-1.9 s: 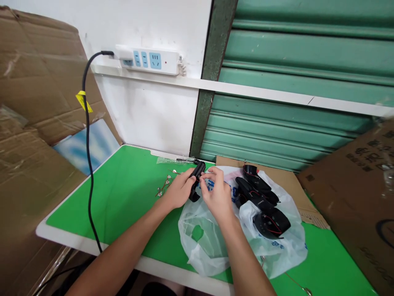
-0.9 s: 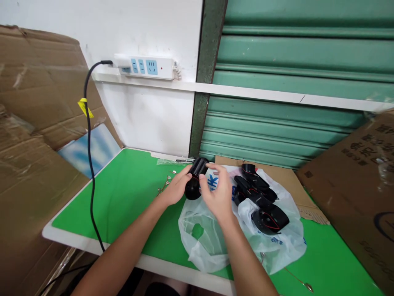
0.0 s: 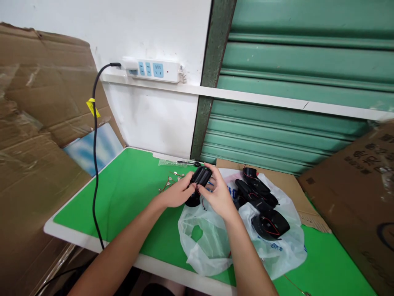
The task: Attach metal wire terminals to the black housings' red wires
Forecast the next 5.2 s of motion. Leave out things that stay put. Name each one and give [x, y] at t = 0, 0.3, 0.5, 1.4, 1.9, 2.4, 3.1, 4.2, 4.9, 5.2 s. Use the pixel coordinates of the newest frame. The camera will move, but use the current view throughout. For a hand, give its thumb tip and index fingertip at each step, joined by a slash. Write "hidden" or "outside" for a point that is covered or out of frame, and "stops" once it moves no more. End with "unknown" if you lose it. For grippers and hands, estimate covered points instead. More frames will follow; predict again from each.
black plastic housing with red wire: [197, 184] [197, 183] [197, 183] [195, 183] [186, 170] [182, 168] [191, 175] [161, 157] [176, 174] [178, 176]
short red wire with metal terminals: hidden hidden hidden hidden hidden hidden hidden [185, 190] [202, 183] [201, 182]
left hand: [196, 182]/[199, 182] [196, 181]/[198, 181] [196, 182]/[198, 181] [193, 180]/[201, 176] [189, 167]/[193, 163] [181, 164]/[184, 159] [190, 172]/[195, 163] [158, 150]/[160, 149] [179, 171]/[188, 168] [182, 174]/[192, 171]
right hand: [199, 185]/[202, 164] [197, 184]/[201, 165] [196, 184]/[201, 164] [198, 182]/[203, 162] [215, 177]/[216, 167] [215, 179]/[213, 173] [208, 177]/[204, 172] [188, 193]/[185, 195] [201, 181]/[198, 184] [199, 182]/[198, 186]

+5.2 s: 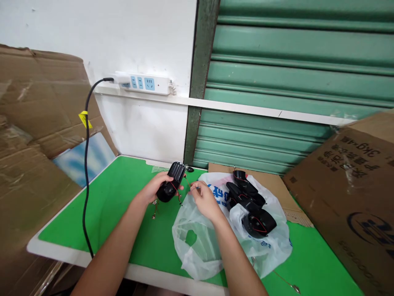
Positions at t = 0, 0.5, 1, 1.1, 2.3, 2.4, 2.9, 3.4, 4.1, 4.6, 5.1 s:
black plastic housing with red wire: [171, 182] [176, 180] [180, 183] [180, 182] [185, 186] stops
short red wire with metal terminals: [193, 187] [193, 172] [198, 175] [199, 176] [192, 181] [192, 181] [191, 181] [190, 182] hidden hidden hidden
left hand: [175, 179]/[184, 176] [171, 179]/[189, 171] [175, 181]/[192, 175] [176, 180]/[191, 175] [182, 181]/[192, 180] [182, 181]/[192, 180] [182, 181]/[191, 182] [182, 182]/[189, 179] [187, 189]/[192, 174] [190, 187]/[192, 175] [189, 186]/[191, 176]
right hand: [192, 186]/[190, 190] [193, 180]/[194, 173] [200, 176]/[198, 177] [201, 176]/[199, 178] [191, 183]/[189, 185] [191, 183]/[189, 185] [191, 183]/[188, 184] [190, 185]/[186, 184] [189, 191]/[191, 170] stops

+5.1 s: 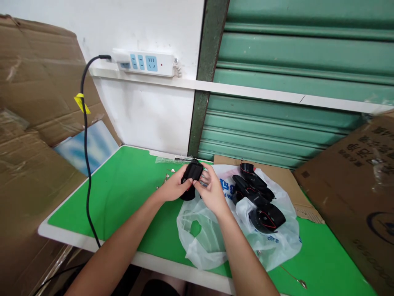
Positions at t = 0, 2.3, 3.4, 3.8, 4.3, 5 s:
black plastic housing with red wire: [238, 195] [244, 193] [208, 185] [192, 161] [205, 178] [192, 165]
right hand: [193, 182]/[198, 165] [229, 182]/[228, 176] [187, 191]/[177, 176] [203, 169]/[206, 167] [213, 169]/[214, 170] [202, 172]/[202, 175]

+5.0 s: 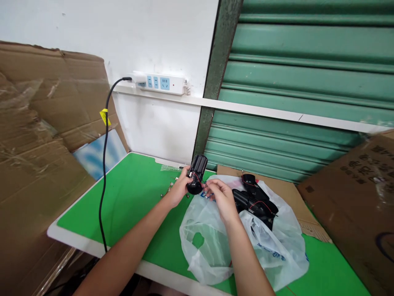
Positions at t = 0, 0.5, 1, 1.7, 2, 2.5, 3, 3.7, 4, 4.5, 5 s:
black plastic housing with red wire: [196, 174] [200, 179] [204, 184] [199, 183] [198, 184] [198, 185] [197, 185] [199, 185] [198, 182] [199, 183] [201, 186]
left hand: [194, 179]/[195, 169] [196, 183]/[199, 173] [200, 185]/[204, 180] [197, 182]/[199, 180] [197, 183]/[205, 174] [197, 184]/[206, 174] [196, 186]/[204, 176] [198, 189]/[203, 178] [196, 185]/[203, 174] [197, 185]/[204, 177] [197, 186]/[202, 182]
right hand: [206, 182]/[206, 184] [211, 179]/[213, 178] [213, 178]/[214, 178] [205, 185]/[204, 171] [204, 186]/[206, 169] [205, 187]/[204, 174] [204, 186]/[202, 177] [204, 188]/[199, 181] [203, 185]/[202, 182] [203, 185]/[201, 189] [208, 186]/[218, 165]

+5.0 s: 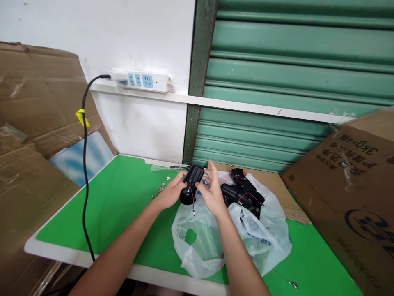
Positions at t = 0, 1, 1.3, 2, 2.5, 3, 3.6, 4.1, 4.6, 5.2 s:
black plastic housing with red wire: [191, 183] [191, 185] [191, 184] [164, 164] [163, 162] [161, 164] [182, 181] [185, 183] stops
short red wire with metal terminals: hidden hidden hidden hidden [176, 192] [182, 188] [192, 182] stops
left hand: [187, 183]/[192, 179] [189, 183]/[191, 183] [189, 182]/[193, 179] [164, 162]/[171, 159] [162, 160]/[165, 157] [156, 158]/[164, 158] [179, 173]/[187, 172] [182, 175]/[187, 180] unknown
right hand: [197, 182]/[207, 161] [192, 186]/[195, 165] [191, 185]/[195, 166] [197, 177]/[201, 170] [177, 192]/[176, 194] [184, 191]/[181, 193] [193, 180]/[194, 174] [193, 181]/[194, 182] [190, 180]/[192, 182] [190, 181]/[190, 182]

